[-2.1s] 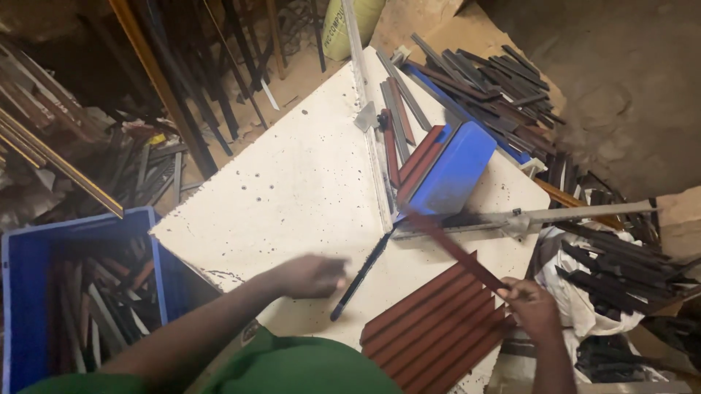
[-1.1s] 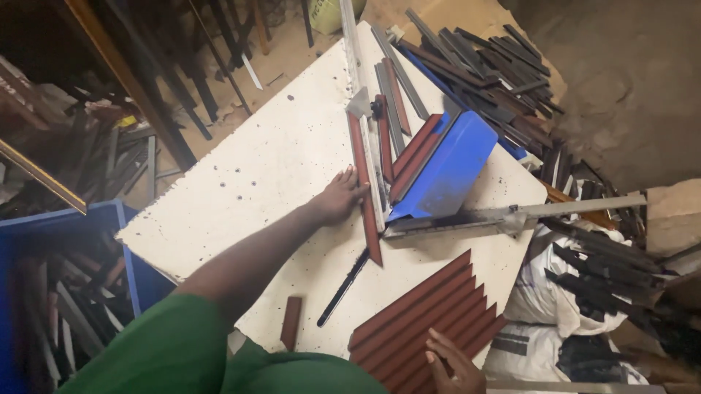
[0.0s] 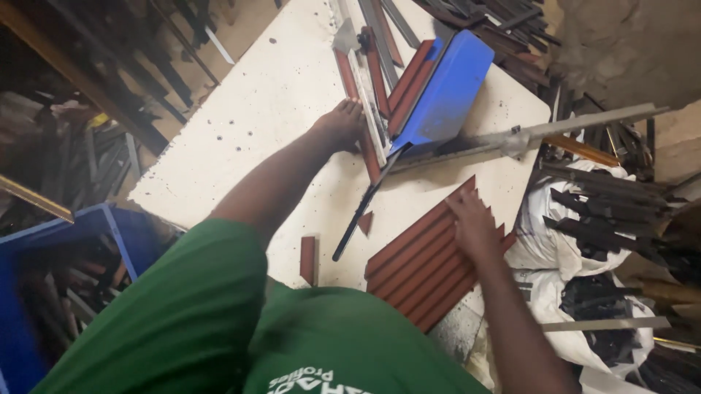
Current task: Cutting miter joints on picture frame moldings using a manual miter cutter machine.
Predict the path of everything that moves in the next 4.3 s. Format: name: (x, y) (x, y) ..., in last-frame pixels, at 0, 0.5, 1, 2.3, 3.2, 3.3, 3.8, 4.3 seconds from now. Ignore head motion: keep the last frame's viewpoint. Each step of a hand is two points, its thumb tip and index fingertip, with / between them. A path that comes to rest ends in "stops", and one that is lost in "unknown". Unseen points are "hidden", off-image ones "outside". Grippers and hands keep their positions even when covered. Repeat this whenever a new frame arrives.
red-brown molding strip: (358, 116) (191, 243) (87, 294) stops
red-brown molding strip: (422, 225) (393, 197) (347, 181) (272, 165) (186, 205) stops
red-brown molding strip: (424, 240) (424, 240) (424, 240) (400, 281) (349, 170) (355, 161) (350, 141) (290, 171)
red-brown molding strip: (428, 252) (428, 252) (428, 252) (428, 252) (428, 252) (428, 252) (428, 252) (420, 310)
left hand: (359, 151)/(361, 106) (286, 220)/(280, 191) (349, 189)/(345, 163) (291, 207)/(282, 170) (353, 184)/(352, 157) (353, 174)/(356, 149) (357, 175)/(356, 128) (311, 220)/(299, 172)
right hand: (458, 215)/(454, 200) (445, 232)/(443, 216) (431, 285)/(440, 268) (449, 244)/(437, 234) (445, 314)/(452, 304) (456, 320)/(464, 309) (465, 297)/(471, 286) (468, 268)/(456, 259)

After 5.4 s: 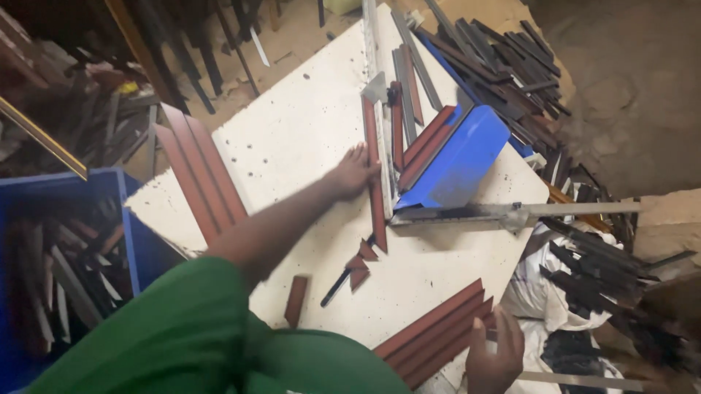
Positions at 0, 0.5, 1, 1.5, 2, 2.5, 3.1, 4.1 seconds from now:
red-brown molding strip: (375, 175) (382, 146) (344, 135) (228, 182) (263, 143) stops
red-brown molding strip: (427, 322) (427, 322) (423, 303) (399, 230) (385, 176) (389, 163) (388, 146) (278, 131)
red-brown molding strip: (432, 333) (432, 333) (432, 333) (432, 333) (432, 333) (432, 333) (432, 333) (368, 193)
left hand: (371, 174)/(379, 157) (379, 173)/(386, 127) (358, 174)/(354, 131) (286, 227)/(285, 203) (385, 192)/(384, 166) (381, 193)/(390, 147) (382, 182)/(388, 134) (338, 215)/(335, 193)
right hand: (475, 317)/(493, 306) (475, 308)/(488, 295) (467, 281)/(460, 268) (445, 265)/(444, 255) (468, 310)/(472, 300) (478, 317)/(483, 307) (481, 295)/(476, 275) (409, 254)/(417, 235)

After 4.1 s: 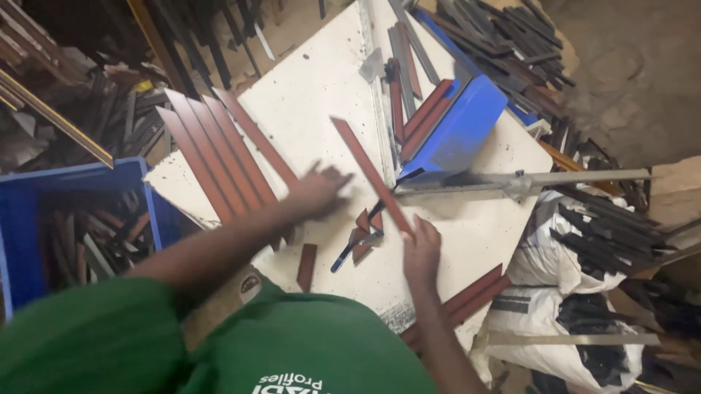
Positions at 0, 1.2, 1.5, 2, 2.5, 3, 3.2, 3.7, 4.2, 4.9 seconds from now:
red-brown molding strip: (372, 177) (397, 124) (378, 127) (293, 135) (300, 128) stops
red-brown molding strip: (452, 305) (452, 305) (459, 295) (427, 209) (404, 163) (401, 141) (402, 143) (402, 117) (337, 132) (297, 135)
red-brown molding strip: (461, 314) (461, 314) (461, 314) (461, 314) (461, 314) (461, 314) (461, 314) (461, 314) (478, 282) (397, 153)
left hand: (346, 203)/(344, 182) (396, 156)/(404, 117) (386, 172)/(390, 133) (351, 192)/(347, 171) (408, 160)/(406, 134) (394, 128)/(403, 109) (400, 154)/(404, 113) (400, 141)/(407, 95) (356, 152)/(348, 121) (396, 168)/(397, 146)
right hand: (414, 242)/(421, 224) (488, 294)/(494, 282) (494, 285)/(486, 265) (473, 241)/(475, 237) (487, 286)/(500, 274) (481, 297)/(491, 286) (491, 294)/(499, 285) (501, 285)/(508, 272) (506, 288)/(503, 272) (470, 279)/(485, 263)

